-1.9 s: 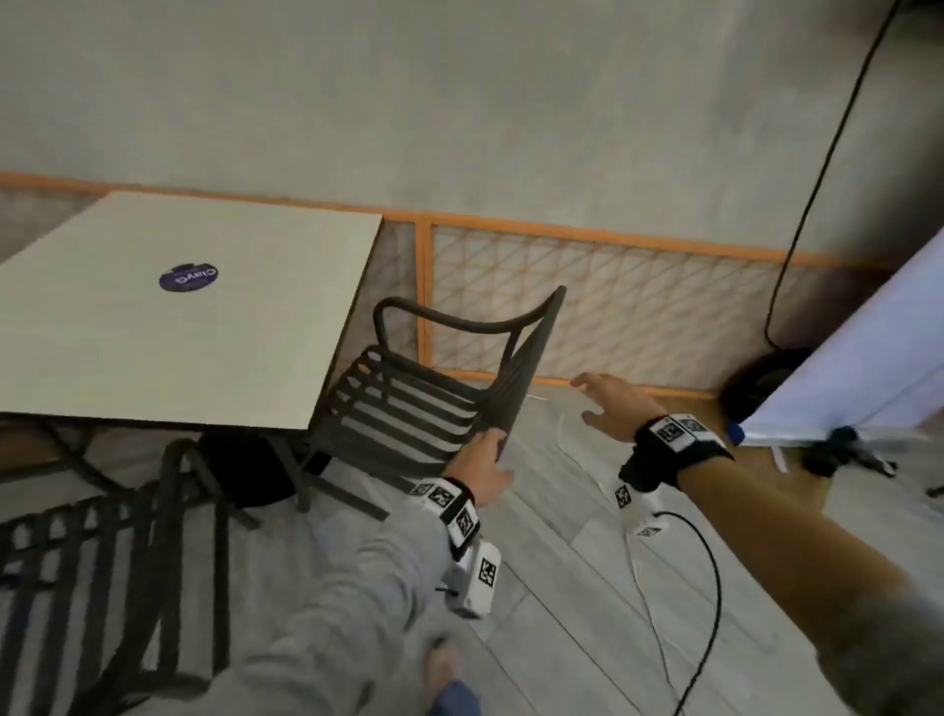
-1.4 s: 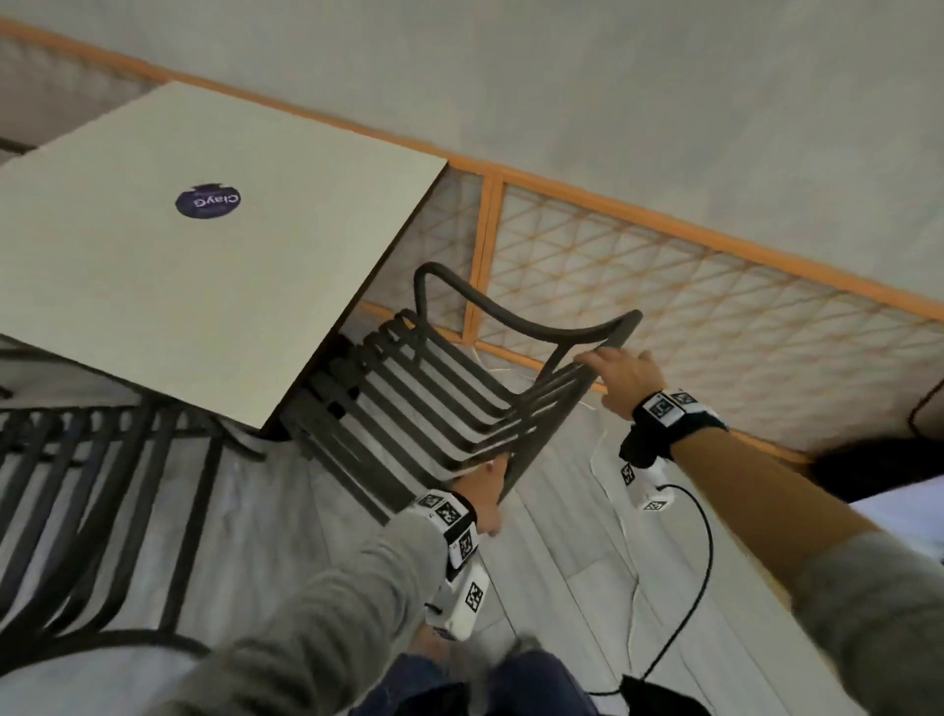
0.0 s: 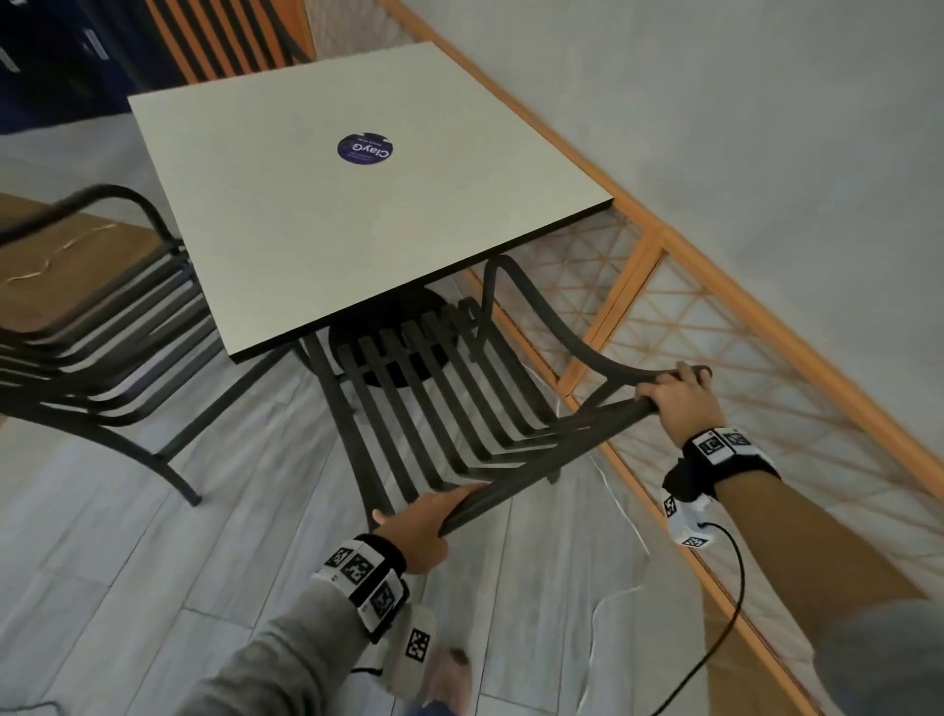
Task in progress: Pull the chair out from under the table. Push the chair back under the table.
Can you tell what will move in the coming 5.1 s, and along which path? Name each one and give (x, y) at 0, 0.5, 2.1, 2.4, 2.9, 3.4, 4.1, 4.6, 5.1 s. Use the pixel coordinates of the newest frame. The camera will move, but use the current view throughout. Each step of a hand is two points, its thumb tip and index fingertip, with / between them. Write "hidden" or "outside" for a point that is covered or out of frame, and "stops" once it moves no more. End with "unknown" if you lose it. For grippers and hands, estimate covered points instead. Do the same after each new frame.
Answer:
dark slatted armchair: (472, 406) (450, 375) (387, 368) stops
dark slatted armchair: (96, 340) (96, 340) (96, 340) (96, 340) (96, 340) (96, 340) (95, 363) (133, 372) (212, 351)
left hand: (435, 540)/(490, 483) (428, 456)/(472, 415) unknown
right hand: (657, 402)/(638, 405) (641, 344)/(616, 343) unknown

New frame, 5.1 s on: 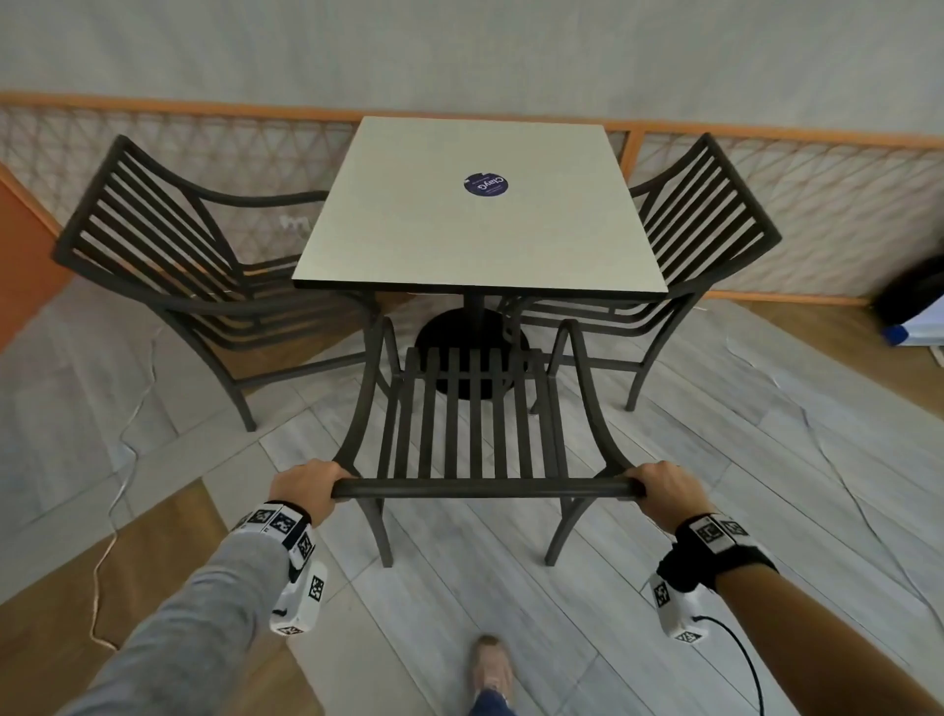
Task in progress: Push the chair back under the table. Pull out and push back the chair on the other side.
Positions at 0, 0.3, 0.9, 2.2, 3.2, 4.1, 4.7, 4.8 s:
dark slatted armchair: (472, 435) (473, 426) (252, 262) stops
dark slatted armchair: (221, 281) (221, 281) (221, 281) (186, 234) (186, 236) (220, 214) (254, 203) (259, 203)
left hand: (345, 489)/(356, 481) (347, 472)/(361, 465) (179, 466)/(178, 439) (32, 185)/(84, 178) (109, 174)/(124, 184) (168, 153)/(175, 164) (221, 155)/(231, 161) (222, 153)/(237, 162)
right hand: (630, 490)/(621, 491) (621, 482)/(615, 478) (377, 416)/(377, 387) (47, 237)/(85, 220) (51, 232)/(67, 224) (119, 211)/(132, 204) (173, 206)/(186, 198) (180, 207)/(191, 200)

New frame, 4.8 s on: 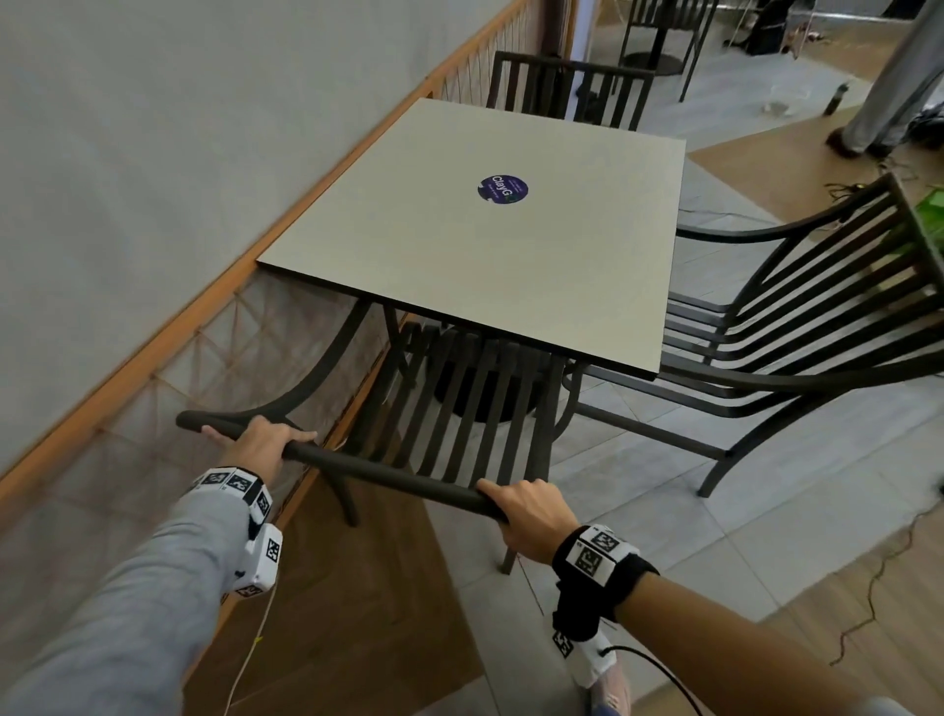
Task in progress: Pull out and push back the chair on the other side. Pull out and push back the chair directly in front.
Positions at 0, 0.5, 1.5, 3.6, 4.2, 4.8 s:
dark slatted armchair: (774, 325) (774, 325) (774, 325) (774, 325) (789, 291) (746, 320)
dark slatted armchair: (435, 421) (438, 422) (445, 413) (508, 374) stops
left hand: (286, 454)/(312, 438) (320, 446)/(284, 431) (366, 436)/(307, 428) unknown
right hand: (494, 504)/(475, 487) (552, 471)/(529, 465) (542, 431)/(512, 431) unknown

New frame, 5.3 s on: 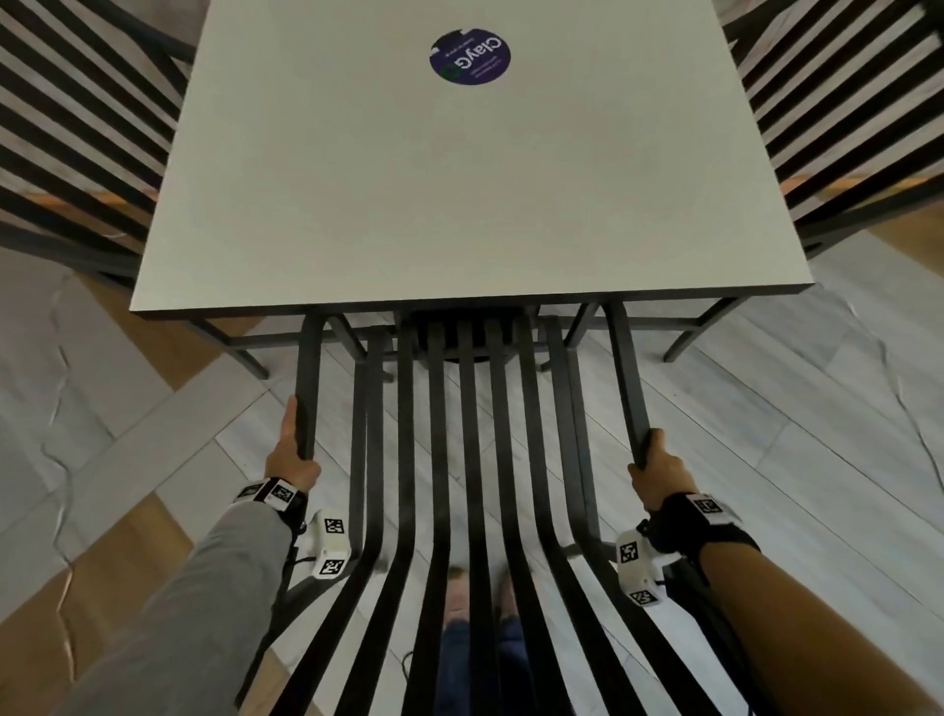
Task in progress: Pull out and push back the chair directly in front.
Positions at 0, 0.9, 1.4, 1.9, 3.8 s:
dark slatted armchair: (848, 126) (848, 126) (848, 126) (718, 181) (702, 187)
dark slatted armchair: (472, 509) (438, 415) stops
left hand: (315, 469)/(293, 393) (423, 439)/(427, 418) (922, 340)/(904, 301) (842, 260)/(826, 204) (719, 295)/(698, 320)
right hand: (633, 466)/(647, 446) (746, 436)/(776, 419) outside outside outside

